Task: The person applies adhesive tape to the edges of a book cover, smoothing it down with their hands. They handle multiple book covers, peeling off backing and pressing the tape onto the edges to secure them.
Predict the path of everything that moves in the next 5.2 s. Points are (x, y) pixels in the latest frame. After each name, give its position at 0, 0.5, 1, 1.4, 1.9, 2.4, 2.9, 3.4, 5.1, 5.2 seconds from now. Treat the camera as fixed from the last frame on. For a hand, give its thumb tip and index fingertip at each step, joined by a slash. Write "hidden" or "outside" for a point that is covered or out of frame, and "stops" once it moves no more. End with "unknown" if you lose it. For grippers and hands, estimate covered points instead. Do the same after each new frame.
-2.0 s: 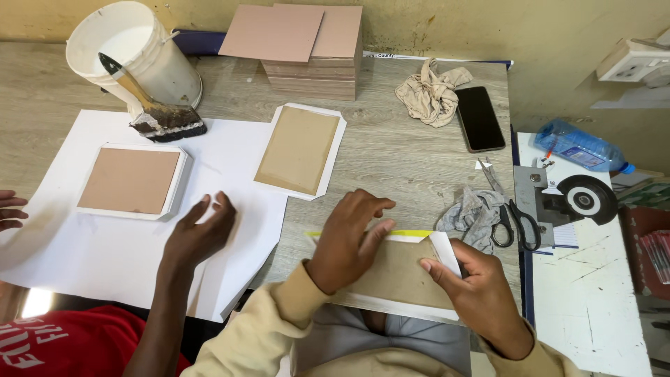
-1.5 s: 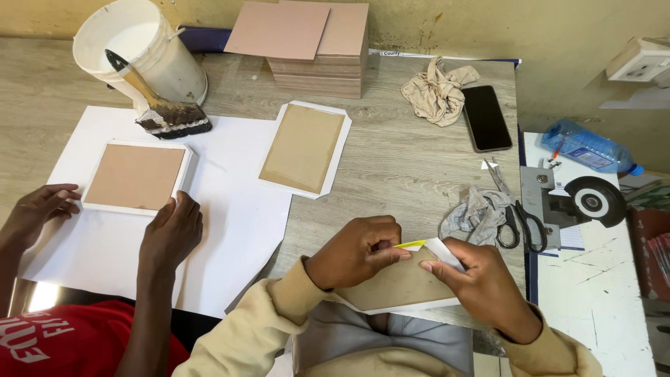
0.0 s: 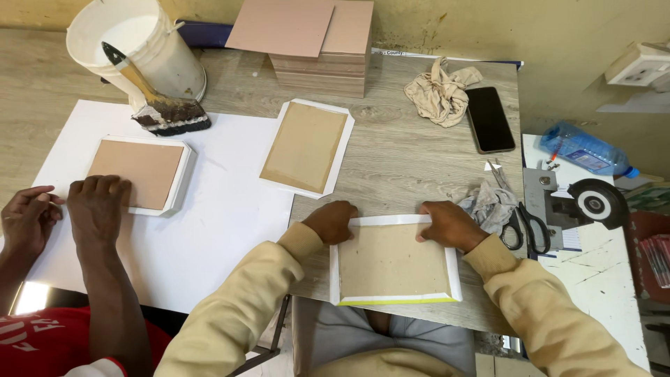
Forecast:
book cover with green-yellow edges: (395, 261) (381, 256) (376, 257) (375, 256) (376, 256) (373, 258) (376, 261) (377, 259) (364, 264) (379, 276)
grey rag: (489, 207) (489, 207) (489, 207) (395, 188) (406, 200) (356, 161) (363, 168) (435, 194) (433, 187) (433, 187)
left hand: (354, 241)/(358, 224) (352, 223)/(356, 210) (412, 260)/(407, 230) (413, 258)/(397, 246) (397, 248)/(369, 212) (385, 240)/(364, 225) (375, 242)/(365, 233) (373, 244)/(361, 233) (326, 279)/(309, 261) (316, 276)/(301, 263)
right hand: (419, 245)/(422, 228) (415, 256)/(425, 231) (479, 269)/(486, 247) (409, 242)/(405, 241) (423, 251)/(423, 244) (348, 208)/(356, 208) (356, 210)/(361, 210) (461, 219)/(459, 215) (356, 219)/(371, 212) (364, 217)/(374, 229)

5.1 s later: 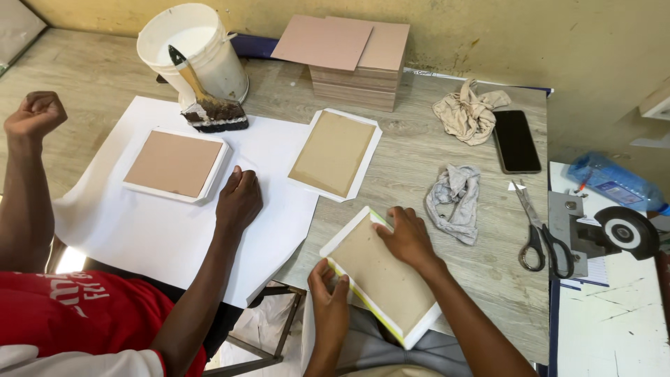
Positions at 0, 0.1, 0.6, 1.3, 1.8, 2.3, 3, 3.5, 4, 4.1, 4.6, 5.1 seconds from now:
book cover with green-yellow edges: (381, 276) (395, 289) (389, 287) (389, 293) (396, 298) (395, 301) (389, 296) (381, 288) (382, 270) (385, 271) (400, 280) (405, 273)
left hand: (343, 286)/(328, 269) (334, 282)/(320, 269) (331, 253)/(355, 255) (336, 238)/(359, 238) (353, 242)/(364, 254) (349, 240)/(371, 237) (351, 236)/(363, 241) (350, 231)/(362, 234) (359, 215)/(371, 220) (359, 217)/(370, 220) (352, 209)/(369, 218) (378, 236)/(380, 217)
right hand: (377, 232)/(391, 227) (385, 230)/(393, 243) (431, 232)/(428, 226) (443, 245)/(426, 242) (445, 243)/(427, 244) (445, 240)/(430, 241) (429, 238)/(414, 235) (419, 232)/(409, 229) (420, 220)/(413, 219) (421, 220)/(414, 220) (426, 220)/(417, 224) (432, 216)/(422, 215)

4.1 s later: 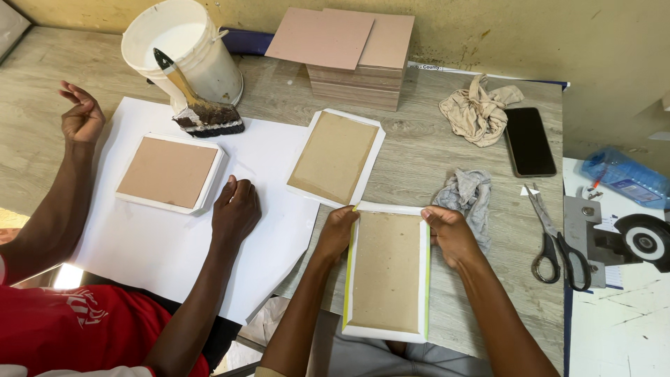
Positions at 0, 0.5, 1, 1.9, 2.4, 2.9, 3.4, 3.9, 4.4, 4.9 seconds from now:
book cover with green-yellow edges: (387, 272) (404, 281) (408, 274) (398, 289) (366, 291) (361, 290) (361, 292) (363, 293) (364, 292) (363, 285)
grey rag: (464, 201) (464, 201) (464, 201) (464, 201) (464, 201) (431, 243) (416, 224) (407, 192) (479, 270) (500, 243)
left hand: (360, 216)/(371, 220) (352, 209)/(370, 217) (380, 238)/(382, 217) (407, 262)/(408, 234) (389, 275)/(403, 258) (375, 267)/(384, 270) (371, 274)/(385, 271) (366, 268)/(383, 265) (348, 267)/(368, 258) (334, 332)/(306, 328)
right hand: (425, 218)/(417, 217) (430, 217)/(421, 221) (436, 213)/(426, 212) (417, 263)/(420, 237) (479, 255)/(485, 231) (428, 292)/(427, 293) (422, 276)/(410, 274) (379, 229)/(384, 233) (466, 305)/(462, 305) (344, 276)/(340, 255)

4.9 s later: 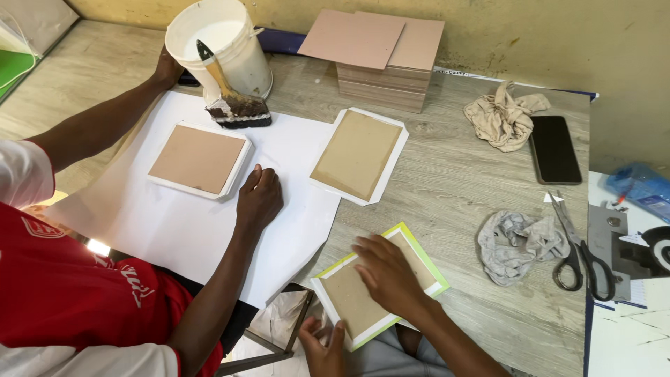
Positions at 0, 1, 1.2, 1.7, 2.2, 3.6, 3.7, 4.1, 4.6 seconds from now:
book cover with green-yellow edges: (379, 287) (430, 343) (435, 352) (462, 369) (468, 369) (413, 341) (414, 341) (411, 343) (406, 341)
left hand: (348, 332)/(319, 326) (382, 329)/(392, 312) (403, 307)/(404, 309) (409, 317)/(413, 323) (424, 308)/(423, 318) (368, 294)/(376, 300) (369, 294)/(384, 282) (375, 290)/(381, 301) (373, 289)/(376, 301)
right hand: (361, 276)/(358, 255) (424, 311)/(423, 316) (418, 317)/(419, 325) (420, 322)/(421, 335) (430, 318)/(433, 334) (463, 301)/(450, 305) (461, 300)/(450, 307) (459, 300)/(454, 309) (452, 303)/(439, 296)

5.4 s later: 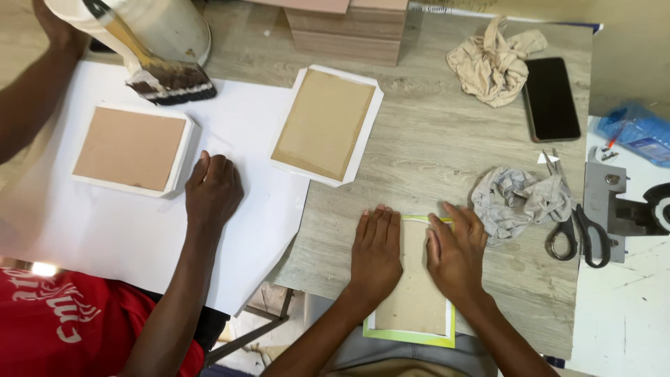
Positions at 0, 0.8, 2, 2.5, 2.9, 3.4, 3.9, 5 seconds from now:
book cover with green-yellow edges: (411, 280) (365, 284) (362, 284) (367, 289) (397, 310) (416, 343) (418, 354) (415, 351)
grey rag: (517, 202) (517, 202) (446, 228) (501, 235) stops
left hand: (394, 243)/(399, 222) (403, 271)/(413, 243) (376, 269)/(390, 270) (385, 259)/(374, 232) (392, 272)/(379, 278) (408, 308)/(393, 317) (420, 319)/(404, 321) (379, 298)/(382, 286)
right hand: (440, 237)/(432, 225) (396, 316)/(412, 287) (416, 268)/(428, 276) (447, 283)/(449, 262) (444, 301)/(424, 299) (458, 319)/(418, 325) (444, 293)/(427, 326) (461, 293)/(446, 295)

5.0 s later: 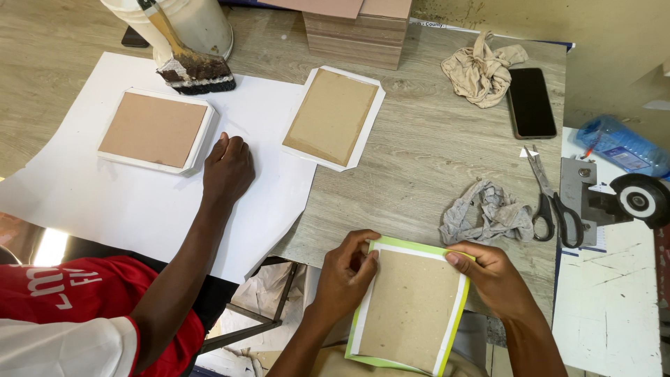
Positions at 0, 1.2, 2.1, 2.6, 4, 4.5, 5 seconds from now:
book cover with green-yellow edges: (408, 308) (396, 307) (405, 326) (403, 313) (386, 236) (443, 134) (443, 134)
grey rag: (485, 215) (485, 215) (485, 215) (485, 215) (485, 215) (485, 215) (513, 203)
book cover with unfolded white flaps: (332, 117) (332, 117) (332, 117) (332, 117) (332, 117) (332, 117) (355, 100)
left hand: (377, 259)/(380, 249) (359, 263)/(348, 277) (373, 282)/(368, 295) (380, 263)/(365, 285) (324, 200)/(338, 199) (243, 137)/(231, 156) (229, 126)/(225, 148)
right hand: (450, 258)/(436, 264) (429, 274)/(419, 272) (385, 292)/(407, 299) (388, 291)/(417, 281) (433, 255)/(421, 252) (448, 241)/(447, 228) (476, 232)/(476, 221)

